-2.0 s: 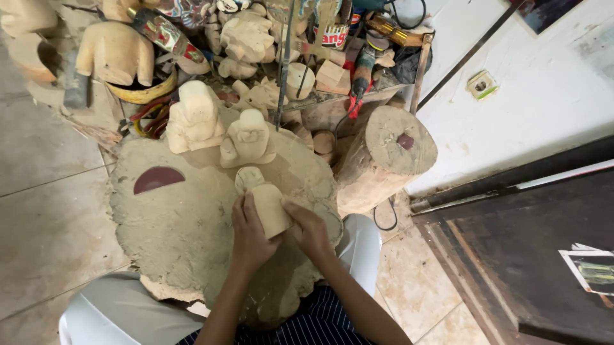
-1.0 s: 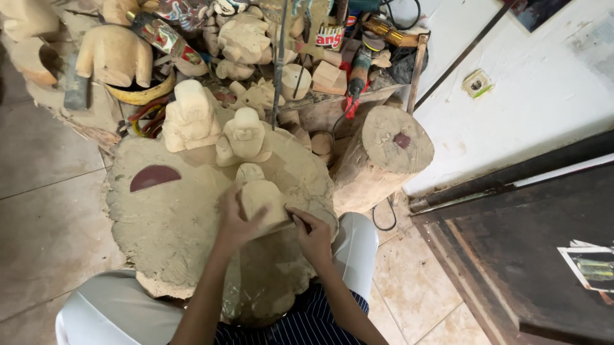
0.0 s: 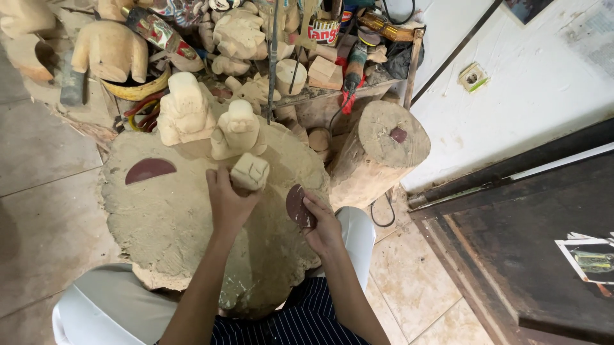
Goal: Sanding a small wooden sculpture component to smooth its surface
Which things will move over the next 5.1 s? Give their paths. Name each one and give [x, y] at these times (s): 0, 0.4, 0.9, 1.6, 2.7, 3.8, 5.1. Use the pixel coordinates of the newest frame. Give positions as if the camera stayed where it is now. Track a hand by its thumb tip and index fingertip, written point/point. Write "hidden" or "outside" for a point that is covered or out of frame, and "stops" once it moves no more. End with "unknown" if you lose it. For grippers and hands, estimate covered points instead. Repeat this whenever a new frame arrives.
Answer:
dark red sandpaper piece: [300, 206] [297, 207] [294, 191] hidden hidden hidden hidden
left hand: [260, 191]/[235, 175] [279, 184]/[245, 154] [271, 162]/[258, 153] [247, 156]/[250, 158] stops
right hand: [307, 201]/[303, 192] [301, 200]/[298, 193] [296, 181]/[295, 179] [267, 172]/[256, 155] [265, 173]/[253, 155] [268, 169]/[255, 155] [266, 175]/[257, 158]

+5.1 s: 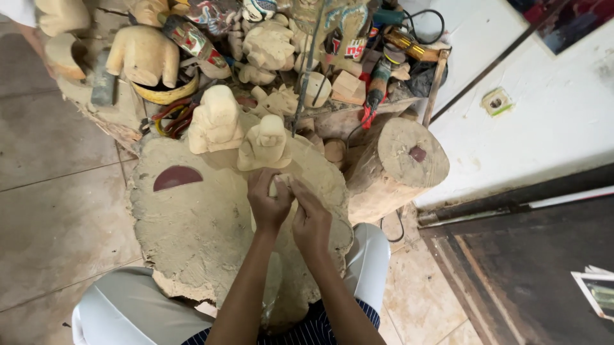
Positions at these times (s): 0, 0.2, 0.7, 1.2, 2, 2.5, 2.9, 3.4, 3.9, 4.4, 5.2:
small carved wooden figurine: [276, 188] [279, 187] [282, 184] [285, 184] [290, 208] [291, 217] stops
left hand: [278, 178]/[282, 176] [276, 177]/[282, 175] [277, 175]/[282, 175] [279, 175]/[283, 173] [288, 196]/[292, 193] [286, 206]/[293, 202] stops
right hand: [298, 196]/[291, 178] [300, 199]/[294, 181] [302, 202]/[297, 185] [303, 187]/[300, 174] [310, 211]/[304, 195] [310, 217]/[303, 201] [310, 213]/[305, 196] [310, 222]/[304, 205] [313, 227]/[306, 209] [312, 211]/[305, 195] [313, 212]/[304, 196]

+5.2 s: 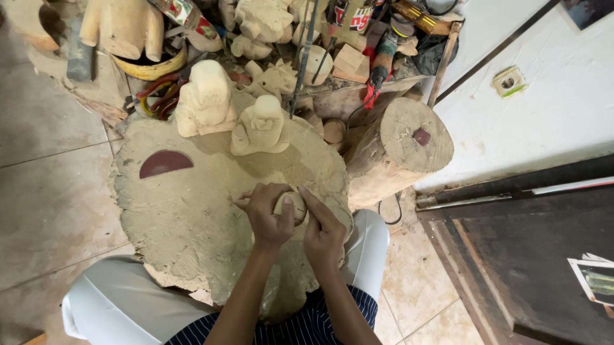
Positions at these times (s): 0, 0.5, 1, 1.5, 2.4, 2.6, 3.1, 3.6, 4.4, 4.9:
dark red sandpaper piece: hidden hidden hidden hidden [307, 198] [311, 209] [313, 209] [313, 204] [316, 207] [318, 210]
right hand: [312, 205]/[302, 187] [312, 210]/[302, 192] [315, 224]/[302, 207] [313, 214]/[302, 196] [315, 203]/[309, 183] [320, 216]/[315, 197] [317, 212]/[316, 196] [318, 206]/[313, 189] [320, 207]/[316, 192] [324, 210]/[319, 194]

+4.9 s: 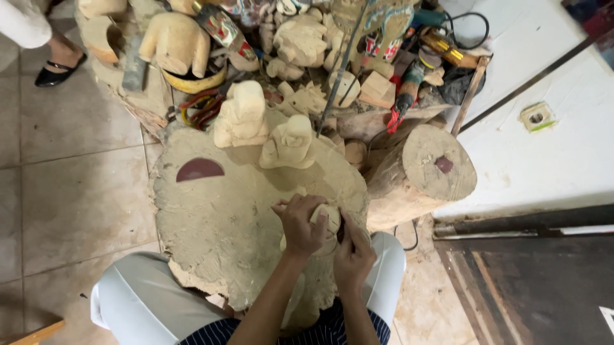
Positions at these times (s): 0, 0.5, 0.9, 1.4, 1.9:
dark red sandpaper piece: [342, 227] hidden hidden hidden [353, 245]
left hand: [324, 209]/[328, 205] [326, 209]/[328, 205] [325, 212]/[327, 203] [323, 211]/[326, 204] [313, 209]/[315, 202]
right hand: [347, 228]/[344, 212] [346, 220]/[339, 205] [349, 220]/[342, 205] [351, 227]/[344, 210] [365, 245]/[365, 231]

